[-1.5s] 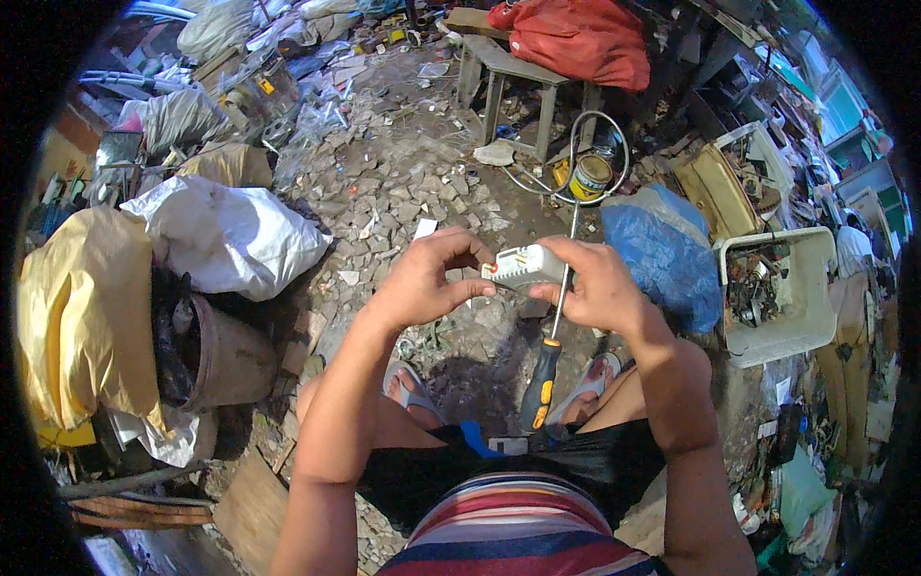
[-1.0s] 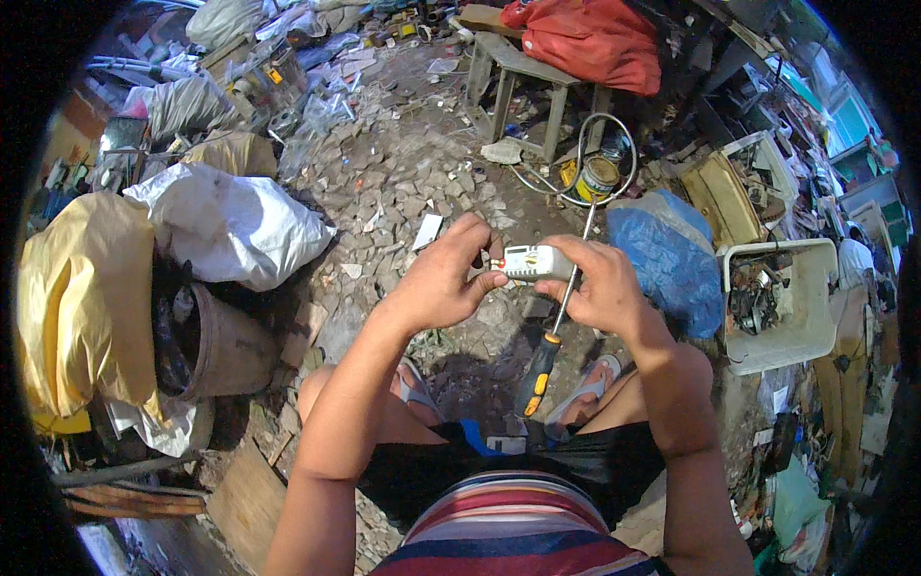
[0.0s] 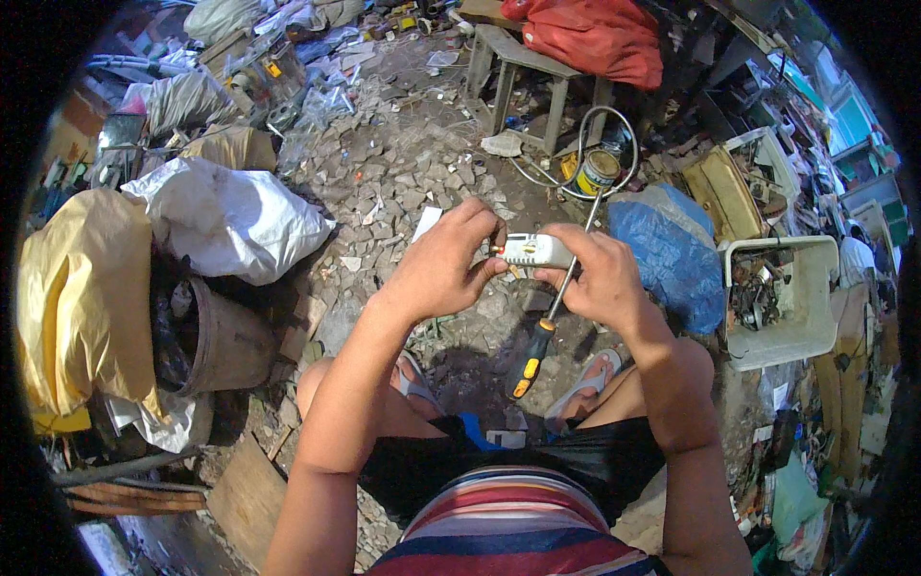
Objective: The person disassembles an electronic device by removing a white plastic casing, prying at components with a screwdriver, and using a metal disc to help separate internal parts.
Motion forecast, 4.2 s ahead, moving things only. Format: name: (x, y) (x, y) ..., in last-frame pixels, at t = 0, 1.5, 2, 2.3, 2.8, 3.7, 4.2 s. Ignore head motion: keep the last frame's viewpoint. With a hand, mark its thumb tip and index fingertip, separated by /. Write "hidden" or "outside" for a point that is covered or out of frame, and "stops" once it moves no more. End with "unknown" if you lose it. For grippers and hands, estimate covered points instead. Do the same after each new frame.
left hand: (506, 264)/(495, 240) (504, 249)/(504, 231) (510, 252)/(495, 236) (506, 252)/(498, 226) (516, 251)/(509, 223) (509, 248)/(491, 240) (504, 241)/(499, 225)
right hand: (543, 274)/(546, 233) (551, 259)/(558, 222) (549, 267)/(553, 229) (550, 263)/(556, 222) (556, 260)/(561, 218) (557, 267)/(553, 230) (557, 258)/(555, 221)

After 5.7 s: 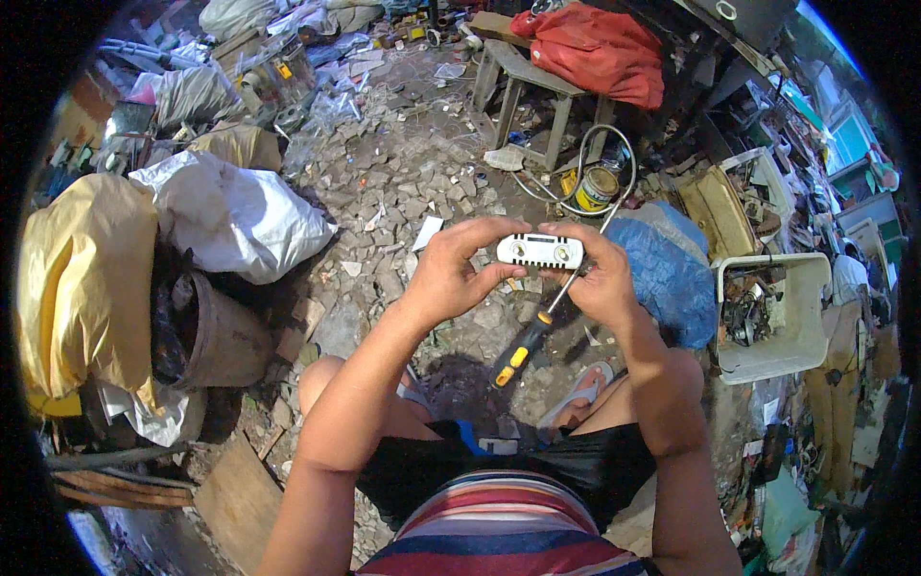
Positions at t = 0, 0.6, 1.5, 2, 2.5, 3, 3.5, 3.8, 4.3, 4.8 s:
white and yellow electronic device: (540, 252) (540, 248) (523, 248) (527, 272) (543, 275) (542, 250) (546, 251) (562, 253) (572, 249) (564, 253)
screwdriver with black and orange handle: (547, 315) (548, 312) (615, 305) (589, 317) (639, 299) (615, 332) (615, 333) (651, 303) (652, 288) (655, 275)
left hand: (523, 273)/(523, 231) (522, 272)/(519, 232) (502, 229)/(492, 198) (484, 202)/(498, 205) (506, 220)/(508, 203) (523, 264)/(513, 221) (525, 269)/(519, 222) (540, 267)/(542, 238) (538, 263)/(547, 251) (542, 277)/(539, 239)
right hand: (542, 274)/(551, 231) (551, 270)/(557, 230) (636, 253)/(651, 254) (557, 252)/(540, 233) (577, 252)/(541, 258) (552, 279)/(560, 234) (553, 279)/(561, 238) (594, 241)/(565, 233) (608, 238)/(575, 231) (599, 239)/(567, 238)

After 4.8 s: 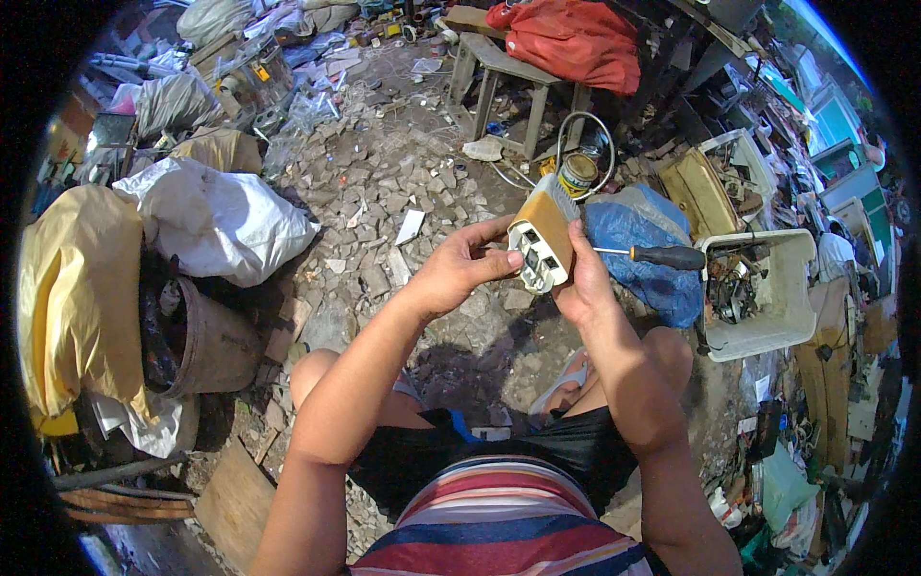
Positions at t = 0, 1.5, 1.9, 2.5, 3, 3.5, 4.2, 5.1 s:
white and yellow electronic device: (544, 235) (489, 207) (505, 211) (520, 211) (525, 191) (544, 234) (524, 278) (215, 45)
screwdriver with black and orange handle: (636, 253) (768, 135) (759, 49) hidden hidden hidden hidden hidden
left hand: (523, 258)/(519, 222) (482, 223)/(487, 228) (501, 227)/(500, 233) (520, 227)/(518, 236) (528, 241)/(504, 223) (535, 273)/(517, 245) (517, 284)/(507, 306) unknown
right hand: (579, 221)/(547, 221) (735, 156)/(729, 176) (771, 51)/(773, 58) (752, 47)/(751, 57) (580, 161)/(598, 141) (581, 192)/(570, 169) (534, 230)/(541, 237) outside

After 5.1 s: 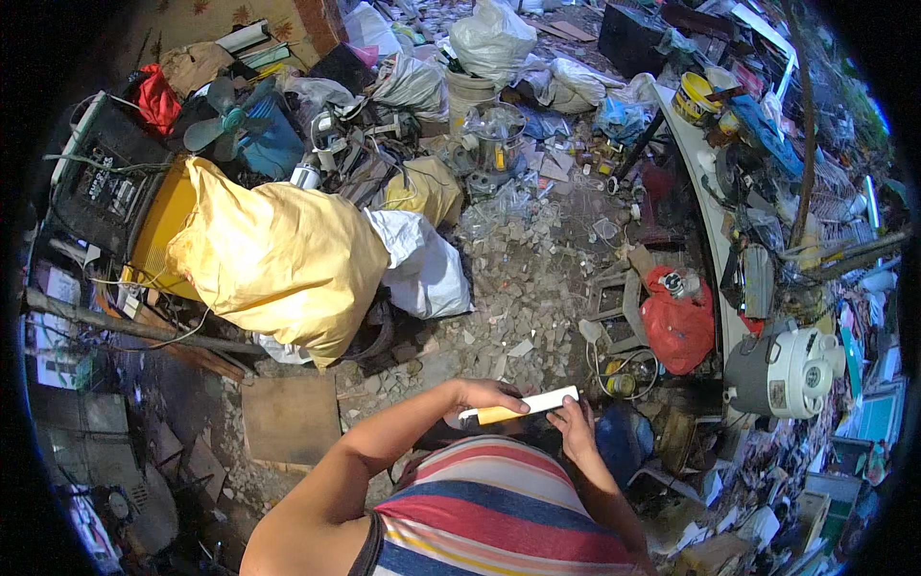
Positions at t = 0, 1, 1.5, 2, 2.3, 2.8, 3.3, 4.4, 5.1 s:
white and yellow electronic device: (521, 406) (618, 345) (613, 361) (618, 363) (619, 390) (596, 398) (631, 504) outside outside
left hand: (527, 410)/(520, 403) (599, 338)/(603, 341) (600, 340)/(606, 350) (609, 360)/(607, 360) (611, 397)/(607, 383) (588, 418)/(591, 396) (622, 520)/(626, 506) outside outside
right hand: (566, 394)/(563, 388) (639, 360)/(632, 363) (622, 377)/(619, 381) (604, 413)/(597, 420) (600, 471)/(594, 473) outside/(503, 574) outside outside outside

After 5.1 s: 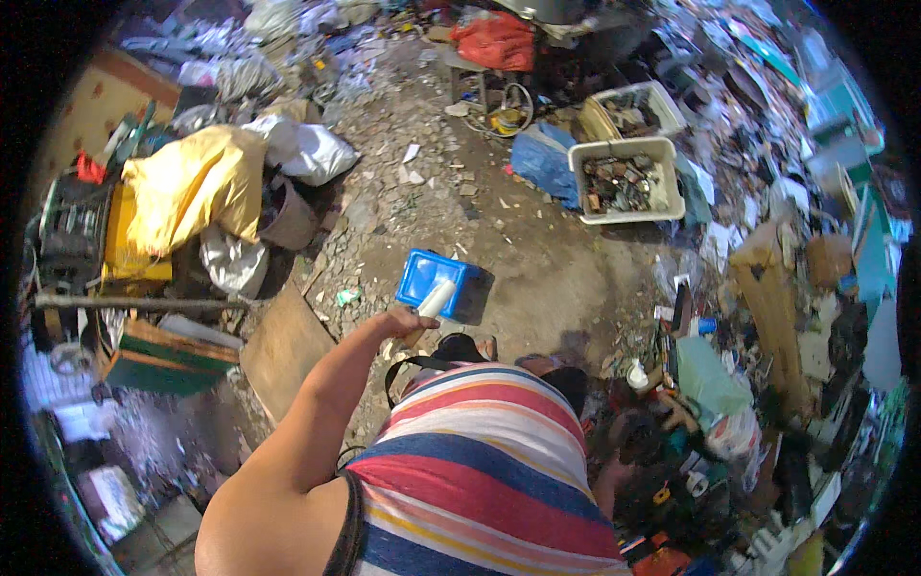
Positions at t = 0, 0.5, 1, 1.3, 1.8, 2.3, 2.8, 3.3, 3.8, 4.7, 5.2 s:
white and yellow electronic device: (427, 310) (396, 242) (400, 158) (402, 142) (430, 165) (437, 157) (413, 113) (399, 131) stops
rusty claw hammer: hidden (585, 274) (540, 155) (513, 145) (474, 145) (477, 141) (502, 150) hidden hidden hidden hidden
left hand: (441, 329)/(420, 329) (393, 232)/(410, 252) (398, 148)/(410, 168) (403, 133)/(413, 153) (432, 161)/(439, 175) (439, 149)/(449, 158) (414, 112)/(418, 122) (393, 120)/(406, 131) stops
right hand: (621, 447)/(635, 452) (592, 309)/(605, 308) (555, 178)/(567, 180) (521, 157)/(535, 160) (479, 155)/(490, 158) (482, 156)/(491, 155) (506, 163)/(516, 159) (528, 229)/(542, 228) (521, 236)/(528, 240) (509, 257)/(512, 263) (514, 248)/(517, 253)

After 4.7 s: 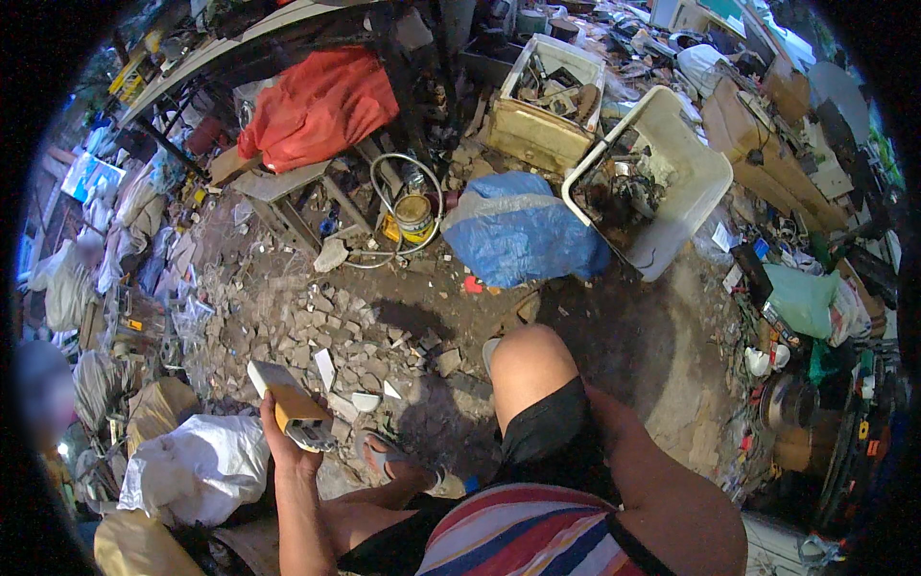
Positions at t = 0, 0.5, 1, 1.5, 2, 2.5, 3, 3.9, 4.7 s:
white and yellow electronic device: (291, 403) (292, 400) (302, 385) (292, 397) (280, 415) (246, 334) (365, 310) (497, 422) (449, 446)
rusty claw hammer: hidden hidden hidden hidden (538, 285) (537, 236) (537, 236) hidden hidden
rusty metal disc: (587, 104) (587, 104) (587, 104) (587, 104) (587, 104) (587, 104) (587, 104) (580, 107) (619, 61)
left hand: (265, 393)/(296, 390) (267, 392)/(297, 389) (290, 378)/(318, 378) (266, 388)/(301, 382) (251, 407)/(291, 394) (229, 324)/(261, 318) (364, 326)/(364, 318) (523, 443)/(474, 432) (477, 466)/(426, 455)
right hand: (566, 390)/(570, 391) (563, 375)/(568, 375) (568, 353)/(572, 352) (576, 347)/(580, 345) (547, 263)/(551, 260) (502, 168)/(507, 158) (595, 79)/(610, 85) (583, 109)/(599, 119) (647, 40)/(658, 48)

